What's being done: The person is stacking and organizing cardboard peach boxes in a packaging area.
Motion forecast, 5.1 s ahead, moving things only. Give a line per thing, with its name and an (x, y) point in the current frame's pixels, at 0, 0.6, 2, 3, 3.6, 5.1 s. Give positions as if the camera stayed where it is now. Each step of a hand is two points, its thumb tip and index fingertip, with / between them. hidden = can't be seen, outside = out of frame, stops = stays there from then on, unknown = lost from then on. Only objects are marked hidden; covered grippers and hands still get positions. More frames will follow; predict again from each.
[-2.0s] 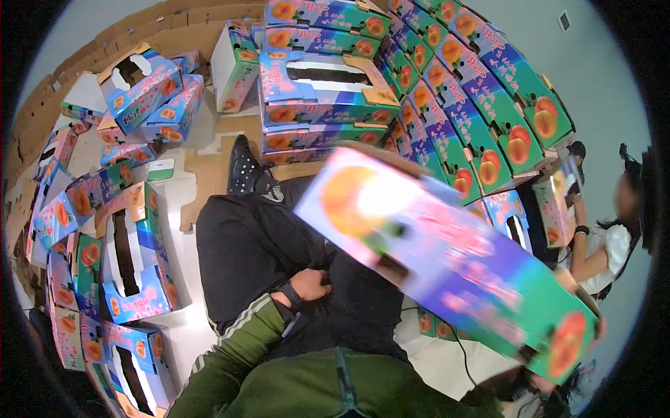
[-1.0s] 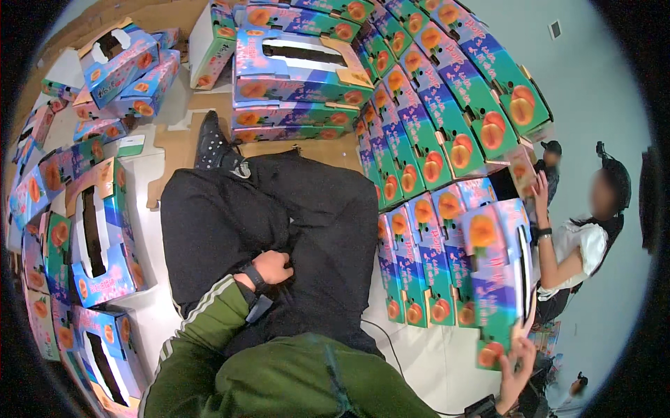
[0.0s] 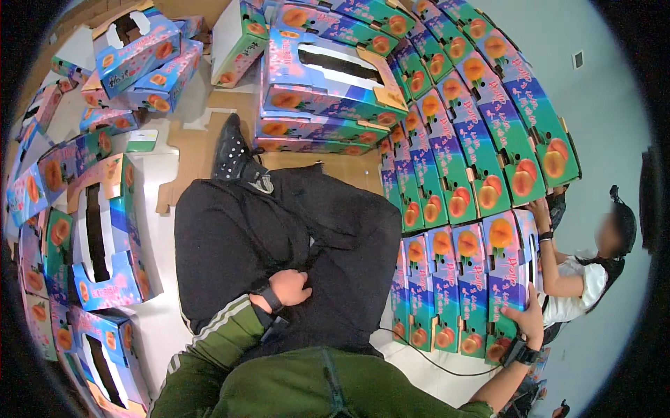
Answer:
colorful cardboard peach box: (511, 284) (518, 272) stops
colorful cardboard peach box: (107, 232) (107, 232) (216, 169) (322, 126) (318, 127) (296, 142)
left hand: (311, 292)/(301, 283) (309, 292)/(298, 284) (232, 251)/(181, 205) (365, 171)/(352, 149) (377, 180)/(366, 170) (293, 226)/(299, 211)
right hand: (504, 311)/(528, 284) (423, 267)/(430, 241) (302, 182)/(298, 153) (371, 170)/(371, 144) (375, 183)/(354, 151) (365, 160)/(353, 139)

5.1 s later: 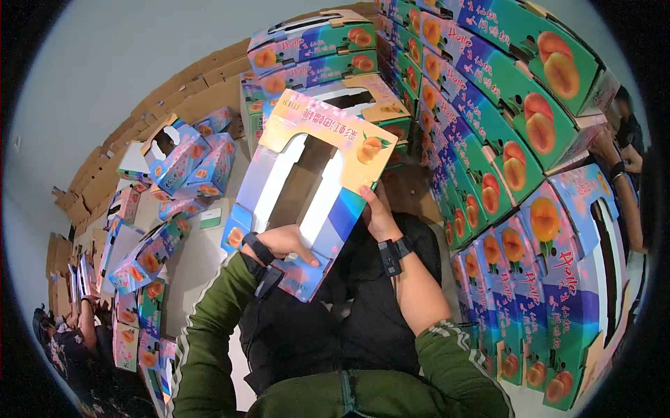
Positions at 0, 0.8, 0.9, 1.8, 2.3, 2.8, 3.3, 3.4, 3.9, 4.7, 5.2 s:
colorful cardboard peach box: (309, 191) (322, 184) (327, 171) (343, 86) (339, 99) stops
colorful cardboard peach box: (253, 104) (253, 104) (253, 104) (253, 104) (253, 104) (254, 111) (222, 113) (207, 107) (159, 205) (361, 231) (358, 227)
left hand: (315, 264)/(327, 250) (321, 248)/(311, 227) (306, 238)/(296, 210) (313, 216)/(311, 218) (324, 218)/(320, 221) (333, 211)/(328, 209) (332, 218)/(329, 217) (327, 215)/(327, 212) (318, 203)/(315, 203) (263, 189)/(293, 188) (271, 205)/(296, 218)
right hand: (363, 188)/(362, 169) (366, 192)/(366, 176) (384, 176)/(376, 167) (376, 86)/(408, 86) (242, 120)/(253, 104) (252, 115)/(263, 112) (216, 104)/(227, 78) (206, 97)/(219, 71) (254, 256)/(219, 195) (412, 322)/(427, 295) (390, 302)/(398, 243)

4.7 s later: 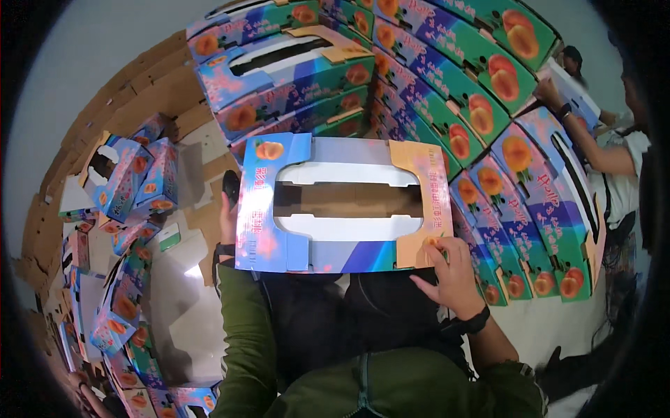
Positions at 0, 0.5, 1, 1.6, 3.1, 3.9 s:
colorful cardboard peach box: (345, 204) (339, 201) (335, 199) (341, 193) (316, 259) (317, 241)
left hand: (220, 190)/(251, 181) (230, 206)/(261, 212) (229, 225)/(254, 221) (232, 235)/(248, 226) (263, 339)/(249, 319) (323, 294)/(317, 284)
right hand: (421, 275)/(431, 244) (399, 262)/(388, 204) (382, 259)/(380, 207) (384, 254)/(387, 204) (382, 293)/(367, 292) (371, 293)/(346, 290)

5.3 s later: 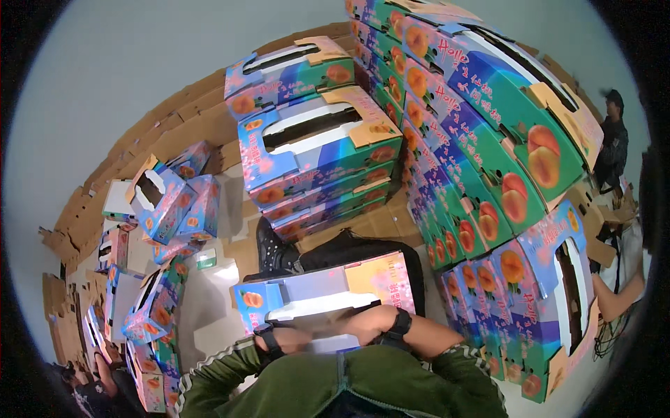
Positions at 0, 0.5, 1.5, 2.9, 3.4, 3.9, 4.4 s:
colorful cardboard peach box: (325, 301) (327, 309) (312, 201) (308, 119) stops
colorful cardboard peach box: (159, 199) (159, 199) (159, 199) (159, 199) (159, 199) (162, 201) (127, 239)
left hand: (316, 360)/(338, 343) (304, 339)/(302, 325) (242, 309)/(206, 262) (270, 196)/(249, 182) (178, 228)/(158, 205) (178, 211)/(160, 207) (70, 245)/(87, 226)
right hand: (356, 345)/(346, 344) (366, 353)/(355, 340) (455, 210)/(435, 193) (417, 117)/(410, 114) (385, 253)/(386, 247) (376, 250)/(382, 248) (375, 248)/(379, 246)

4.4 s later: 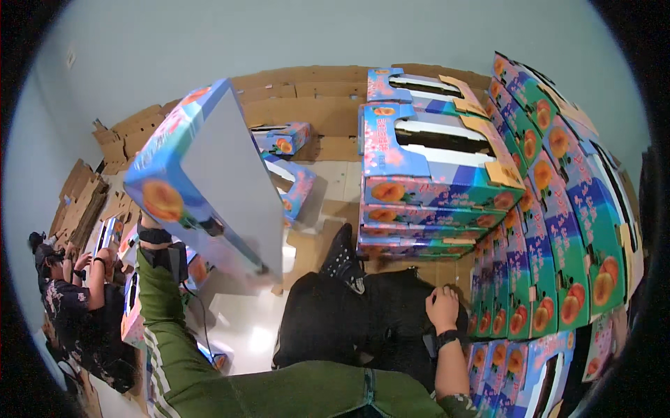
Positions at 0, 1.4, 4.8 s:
colorful cardboard peach box: (209, 183) (349, 319) (387, 314)
left hand: (140, 157)/(171, 148) (387, 333)/(396, 316) (241, 404)/(191, 411)
right hand: (433, 296)/(436, 296) (391, 343)/(412, 316) (415, 367)/(433, 334)

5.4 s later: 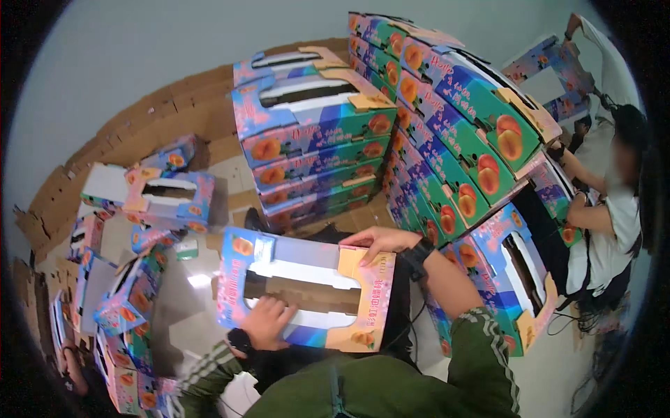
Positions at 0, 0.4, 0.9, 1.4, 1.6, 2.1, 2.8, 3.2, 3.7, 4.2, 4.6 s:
colorful cardboard peach box: (307, 291) (301, 252) (312, 56) (307, 83) stops
left hand: (288, 345)/(296, 308) (305, 330)/(289, 286) (292, 110)/(291, 44) (262, 142)/(230, 113) (261, 140)/(233, 118) (226, 223)/(208, 201) (273, 343)/(241, 335) (272, 339)/(242, 330) (250, 348)/(232, 333) (145, 270)/(136, 260) (157, 292)/(138, 287)
right hand: (363, 265)/(343, 246) (405, 256)/(387, 234) (410, 73)/(408, 56) (396, 73)/(396, 81) (400, 79)/(401, 89) (378, 181)/(385, 174) (360, 253)/(364, 241) (378, 274)/(375, 263) (412, 301)/(415, 297) (417, 291)/(418, 286) (414, 290)/(418, 290)

